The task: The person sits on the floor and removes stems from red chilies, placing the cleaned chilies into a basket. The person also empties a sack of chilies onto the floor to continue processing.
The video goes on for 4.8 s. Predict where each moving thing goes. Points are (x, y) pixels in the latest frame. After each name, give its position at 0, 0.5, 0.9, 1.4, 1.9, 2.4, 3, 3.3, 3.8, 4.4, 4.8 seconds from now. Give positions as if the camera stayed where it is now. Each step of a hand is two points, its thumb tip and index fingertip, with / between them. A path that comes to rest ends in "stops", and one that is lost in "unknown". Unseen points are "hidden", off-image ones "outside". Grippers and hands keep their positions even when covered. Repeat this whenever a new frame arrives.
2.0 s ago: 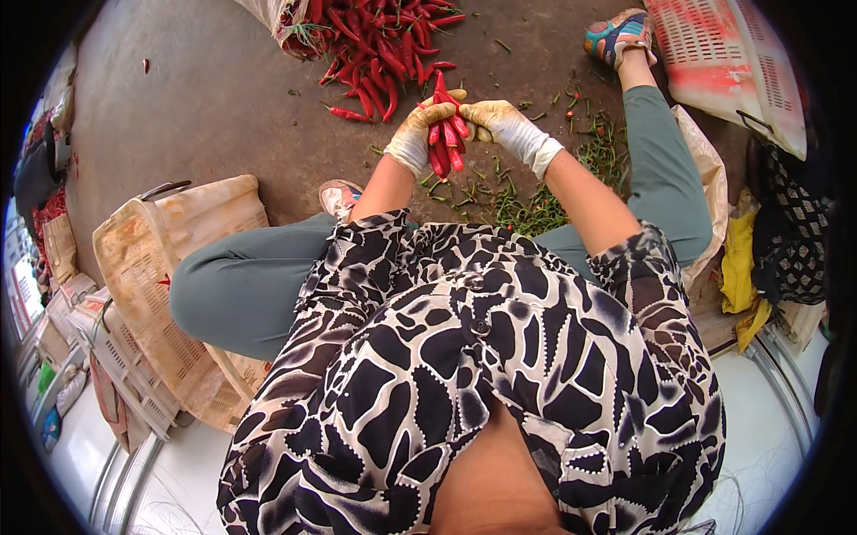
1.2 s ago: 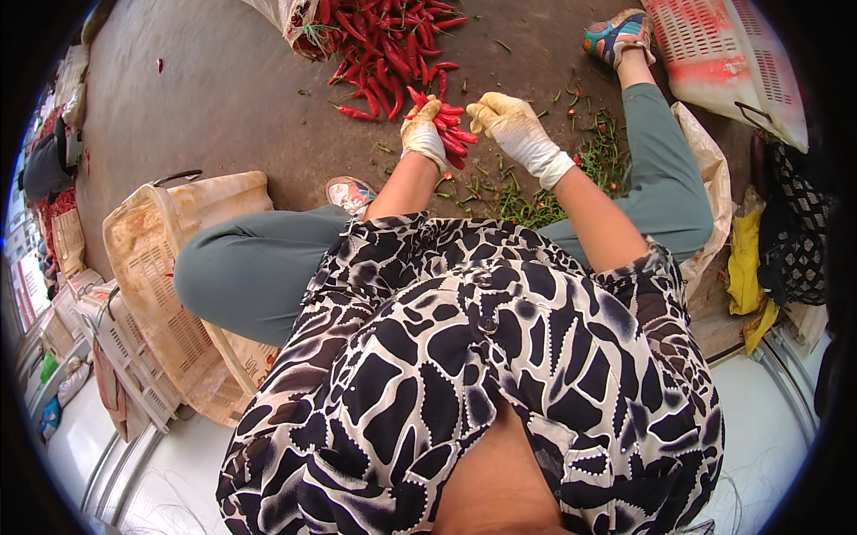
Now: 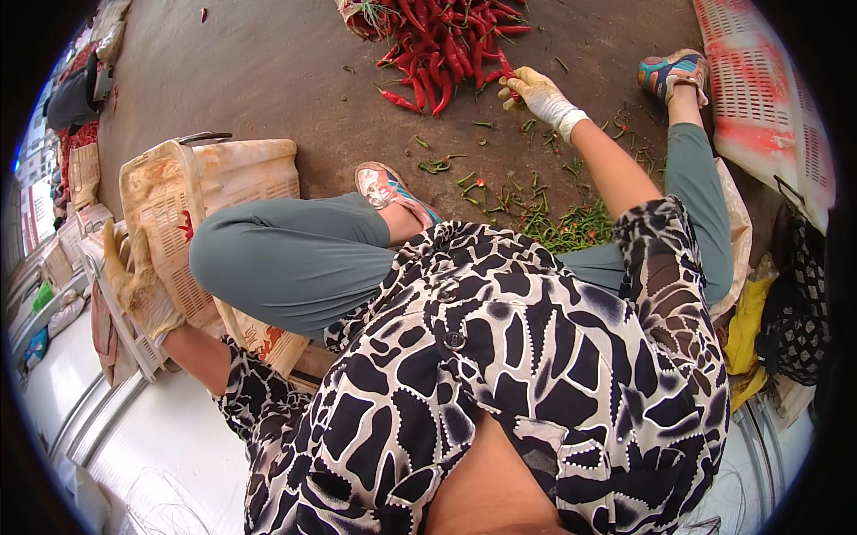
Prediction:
bunch of red chilies: (509, 72) (484, 135) (462, 129) (487, 133) (499, 156) (542, 146) (530, 151) (532, 165) (568, 143) (500, 109) (498, 163)
left hand: (151, 226)/(123, 216) (487, 119)/(497, 132) (458, 109)/(474, 124) (490, 126)/(493, 124) (508, 124)/(506, 142) (529, 162)/(528, 169) (517, 140)/(510, 163) (526, 160)/(520, 163) (519, 157)/(522, 142) (481, 113)/(478, 106) (474, 128)/(466, 133)
right hand: (507, 85)/(502, 85) (504, 155)/(506, 159) (504, 86)/(496, 77) (497, 136)/(498, 136) (513, 183)/(509, 184) (542, 139)/(544, 139) (536, 162)/(532, 154) (520, 176)/(521, 175) (547, 127)/(538, 138) (495, 111)/(504, 102) (481, 164)/(486, 171)

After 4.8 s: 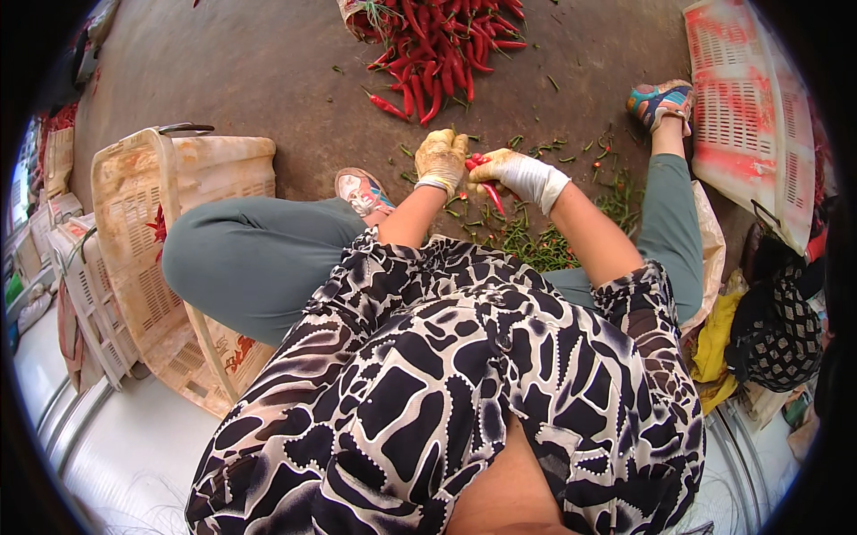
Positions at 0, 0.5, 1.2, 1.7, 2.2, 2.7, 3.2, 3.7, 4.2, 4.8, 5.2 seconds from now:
bunch of red chilies: (485, 178) (498, 162) (518, 140) (513, 118) (507, 98) outside hidden hidden hidden hidden hidden
bunch of red chilies: hidden hidden hidden hidden hidden hidden hidden (521, 44) (469, 139) (463, 139) (450, 121)
left hand: (461, 140)/(451, 145) (497, 172)/(491, 172) (497, 119)/(500, 123) (484, 168)/(480, 154) (496, 111)/(498, 126) (507, 185)/(506, 174) (489, 151)/(491, 152) (482, 128)/(489, 131) (460, 107)/(476, 106) (468, 93)/(478, 99) (446, 89)/(459, 102)
right hand: (469, 178)/(471, 185) (484, 7)/outside (495, 134)/(487, 129) (474, 19)/(491, 13) (504, 85)/(493, 75) outside (507, 23)/(507, 28) (517, 57)/(531, 69) (488, 60)/(481, 70) (494, 111)/(505, 105) (493, 42)/(498, 44)

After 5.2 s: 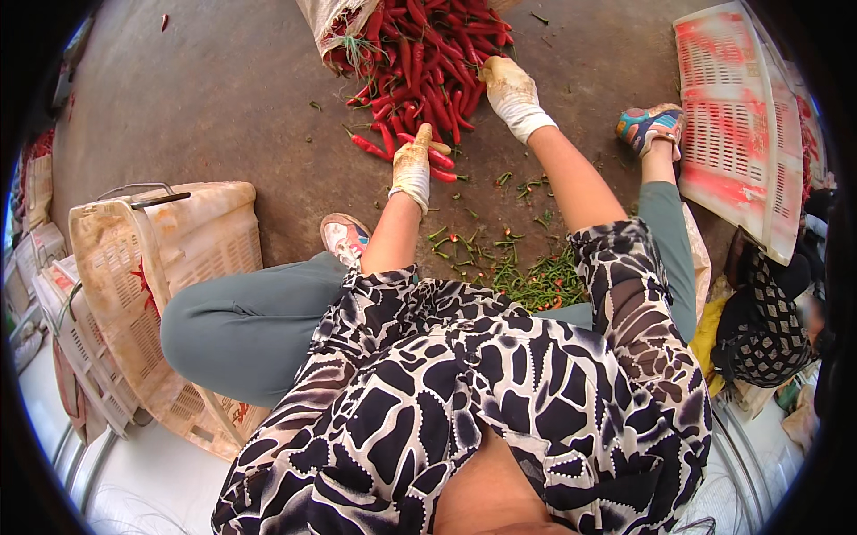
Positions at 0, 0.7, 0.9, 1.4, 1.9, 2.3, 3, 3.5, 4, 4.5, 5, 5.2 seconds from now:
bunch of red chilies: (437, 160) (445, 173) (443, 178) (490, 183) (464, 173) (483, 191) (466, 174) (467, 163) (479, 178) (457, 189) (423, 187) (426, 191)
left hand: (431, 126)/(445, 139) (452, 141)/(459, 140) (447, 140)/(452, 139) (500, 165)/(494, 177) (473, 153)/(475, 143) (505, 180)/(506, 180) (481, 158)/(478, 162) (478, 144)/(476, 142) (478, 145)/(483, 149) (454, 158)/(453, 158) (413, 155)/(419, 155) (418, 154)/(422, 157)
right hand: (480, 71)/(485, 72) (504, 100)/(499, 106) (470, 62)/(483, 65) (507, 214)/(513, 211) (486, 80)/(490, 73) (500, 159)/(500, 158) (475, 70)/(490, 66) (484, 173)/(491, 161) (523, 194)/(513, 207) (472, 214)/(466, 233) (488, 132)/(488, 125) (486, 137)/(487, 129)

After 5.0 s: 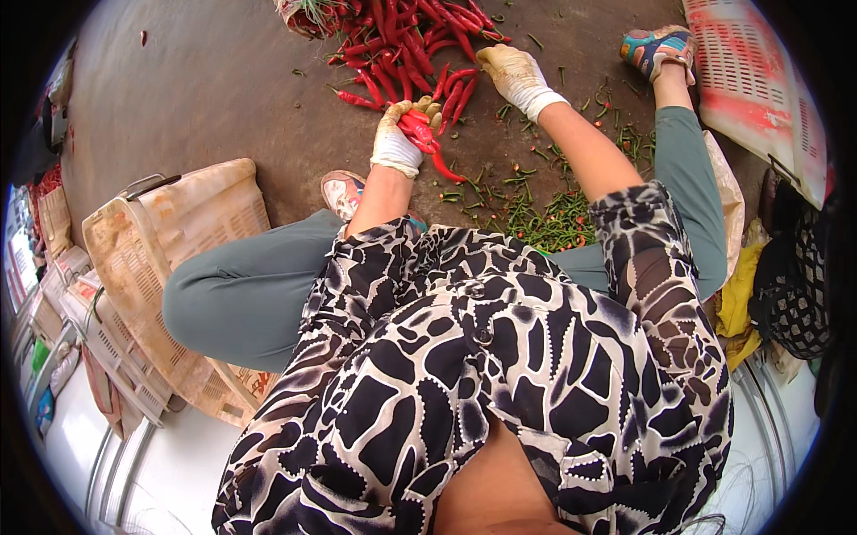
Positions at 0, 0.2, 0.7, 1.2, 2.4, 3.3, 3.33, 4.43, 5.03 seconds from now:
bunch of red chilies: (419, 132) (424, 136) (469, 156) (440, 152) (459, 125) (473, 127) (475, 126) (437, 157) (130, 173)
small bunch of red chilies: hidden hidden hidden hidden (466, 184) (466, 184) (466, 184) (469, 195) (472, 106)
left hand: (403, 101)/(410, 101) (409, 100)/(414, 102) (474, 118)/(482, 119) (439, 116)/(444, 114) (474, 139)/(480, 133) (503, 127)/(497, 125) (505, 130)/(500, 127) (439, 174)/(428, 158) (116, 156)/(133, 117)
right hand: (480, 68)/(479, 61) (481, 74)/(481, 66) (506, 158)/(516, 152) (469, 92)/(480, 80) (475, 89)/(473, 98) (490, 95)/(496, 95) (498, 95)/(504, 95) (484, 193)/(483, 188) (482, 111)/(481, 98)

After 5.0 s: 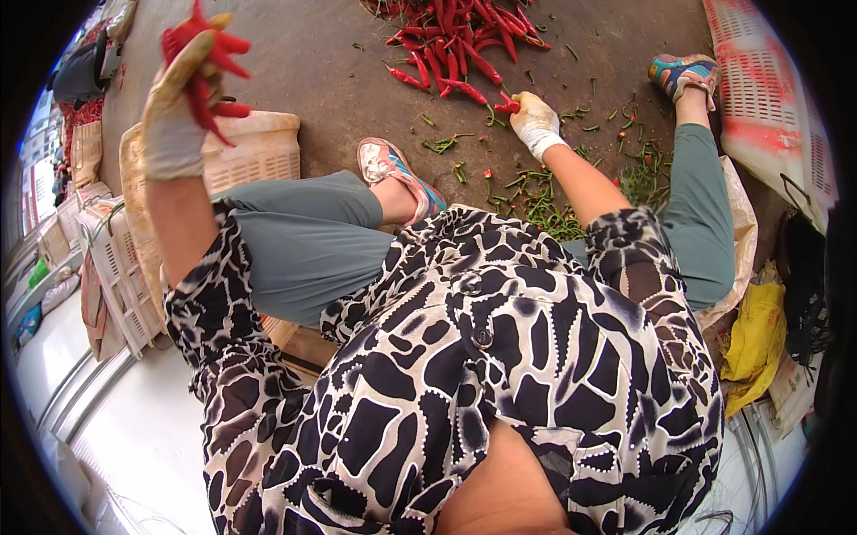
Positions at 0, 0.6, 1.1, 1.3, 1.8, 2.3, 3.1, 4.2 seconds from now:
small bunch of red chilies: (509, 104) (91, 141) hidden hidden hidden hidden hidden hidden
bunch of red chilies: (483, 66) (483, 66) (483, 66) (489, 74) (453, 138) (441, 137) (464, 110) (468, 110)
left hand: (202, 41)/(221, 24) (223, 240)/(228, 225) (463, 86)/(458, 87) (461, 91)/(459, 101) (430, 104)/(455, 103) (450, 98)/(453, 112) (479, 91)/(487, 95) (485, 89)/(492, 95)
right hand: (517, 112)/(518, 100) (82, 175)/(93, 135) (500, 92)/(518, 88) (504, 96)/(514, 94) (459, 155)/(473, 153) (482, 110)/(497, 101) (520, 45)/(532, 43) (530, 78)/(541, 77)

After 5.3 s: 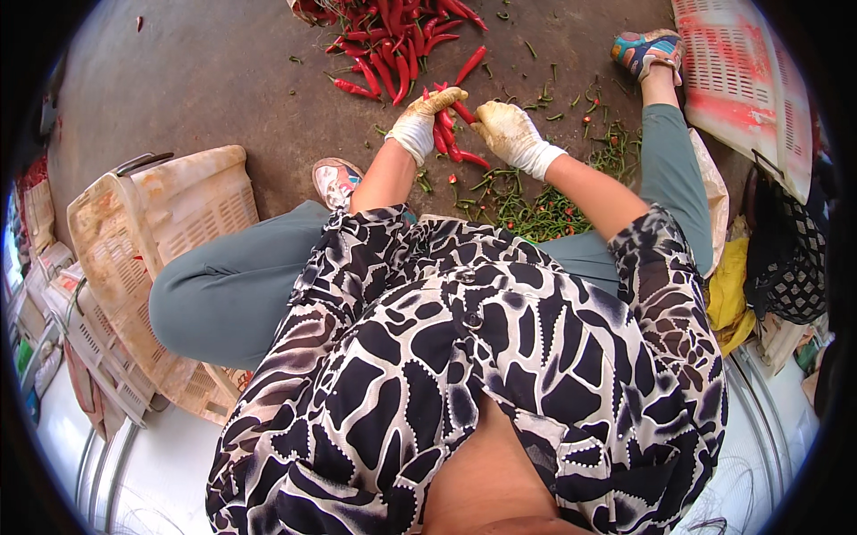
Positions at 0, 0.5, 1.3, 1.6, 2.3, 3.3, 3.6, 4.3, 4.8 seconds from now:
bunch of red chilies: (447, 128) (469, 128) (413, 152) (456, 161) (430, 133) (430, 119) (441, 122) (437, 124) (417, 108)
red chili: (471, 63) (471, 63) (471, 63) (471, 63) (448, 112) hidden hidden hidden hidden
left hand: (454, 92)/(462, 94) (478, 86)/(482, 91) (414, 115)/(421, 115) (476, 140)/(477, 138) (432, 103)/(430, 109) (431, 89)/(439, 95) (447, 98)/(452, 95) (450, 102)/(452, 103) (415, 75)/(413, 74)
right hand: (478, 126)/(485, 120) (468, 122)/(479, 130) (458, 136)/(463, 129) (464, 109)/(467, 105) (469, 123)/(462, 110) (442, 70)/(443, 71) (443, 45)/(446, 38) (433, 68)/(438, 67) (454, 47)/(466, 45)

